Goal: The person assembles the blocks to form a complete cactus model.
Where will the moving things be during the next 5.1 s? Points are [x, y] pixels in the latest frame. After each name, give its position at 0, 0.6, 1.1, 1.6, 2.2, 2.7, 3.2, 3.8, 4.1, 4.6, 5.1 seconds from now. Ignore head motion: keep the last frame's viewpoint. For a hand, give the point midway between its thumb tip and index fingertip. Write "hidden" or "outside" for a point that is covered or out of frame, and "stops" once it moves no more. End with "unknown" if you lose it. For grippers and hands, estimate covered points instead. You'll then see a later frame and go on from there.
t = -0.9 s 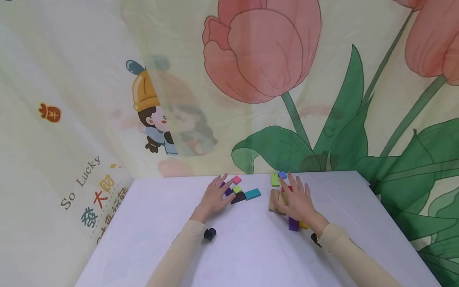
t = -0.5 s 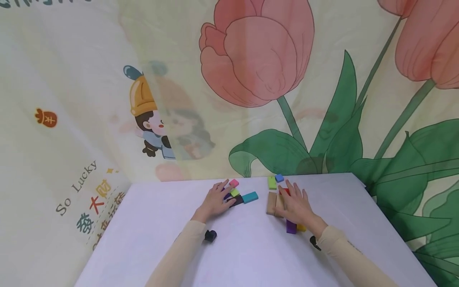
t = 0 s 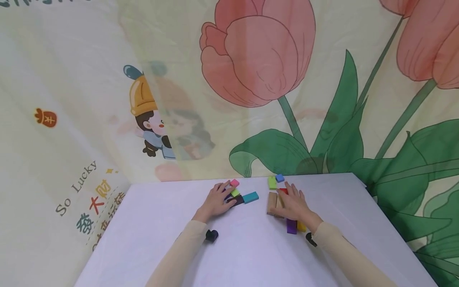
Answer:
long natural wood block: [271, 203] [272, 204] [271, 204] [272, 204] [267, 222] [264, 241] [261, 254] [261, 269] [261, 274] [262, 277] [262, 279]
right hand: [273, 200] [272, 203] [272, 203] [271, 204] [264, 222] [260, 242] [257, 256] [257, 273] [257, 280] [259, 284] outside

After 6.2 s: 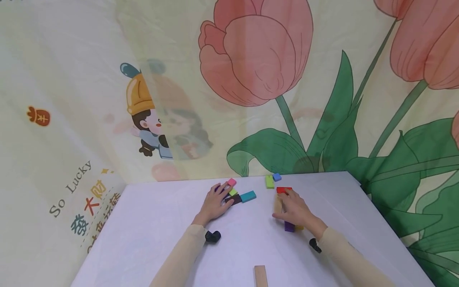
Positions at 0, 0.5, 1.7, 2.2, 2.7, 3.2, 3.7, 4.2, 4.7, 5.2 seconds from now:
long natural wood block: [278, 205] [278, 204] [278, 206] [273, 208] [263, 230] [258, 242] [258, 248] stops
right hand: [275, 206] [277, 204] [276, 205] [274, 201] [263, 221] [257, 233] [257, 238] [257, 240] [260, 231] [288, 202]

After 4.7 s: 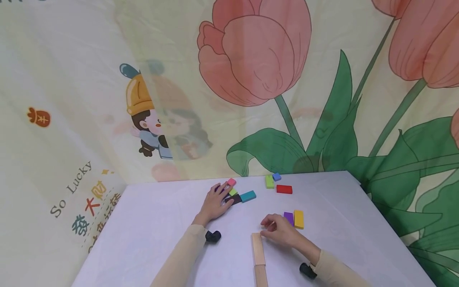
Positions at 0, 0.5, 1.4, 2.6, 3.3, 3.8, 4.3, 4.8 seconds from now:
small blue square block: [277, 177] [277, 177] [276, 176] [266, 186] [256, 221] [257, 228] stops
right hand: [260, 231] [288, 202] [279, 179] [267, 185] [256, 219] [257, 226] stops

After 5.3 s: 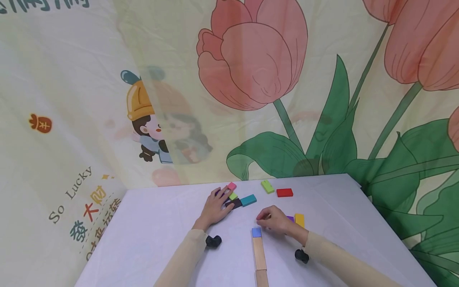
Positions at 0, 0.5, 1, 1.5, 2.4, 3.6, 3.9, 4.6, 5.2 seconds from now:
teal rectangular block: [248, 200] [248, 200] [251, 201] [255, 208] [255, 218] stops
right hand: [256, 222] [248, 199] [247, 202] [251, 204] [253, 214] [246, 199] [240, 196] [243, 187] [254, 182]

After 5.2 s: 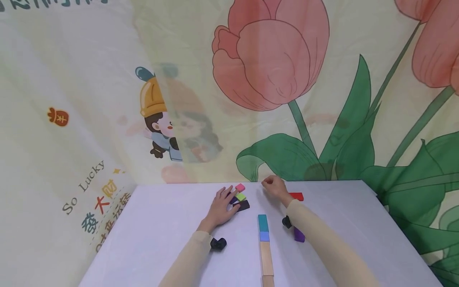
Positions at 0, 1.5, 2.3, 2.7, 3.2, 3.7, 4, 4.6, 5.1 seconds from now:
small pink square block: [240, 187] [240, 188] [247, 189] [259, 203] [262, 207] stops
right hand: [263, 184] [241, 190] [249, 189] [260, 201] [263, 207] stops

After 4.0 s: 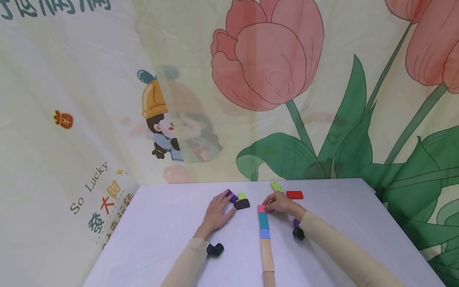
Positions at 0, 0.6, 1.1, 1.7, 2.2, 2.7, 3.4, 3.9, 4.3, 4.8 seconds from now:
small pink square block: [262, 209] [262, 209] [261, 209] [263, 209] [276, 209] [283, 209] stops
lime green rectangular block: [277, 187] [277, 187] [277, 187] [277, 187] [277, 187] [277, 187] [276, 186] [273, 186] [269, 190] [261, 203]
right hand: [263, 208] [263, 208] [263, 208] [265, 207] [279, 206] [285, 205] [276, 186] [274, 185] [269, 186] [261, 198]

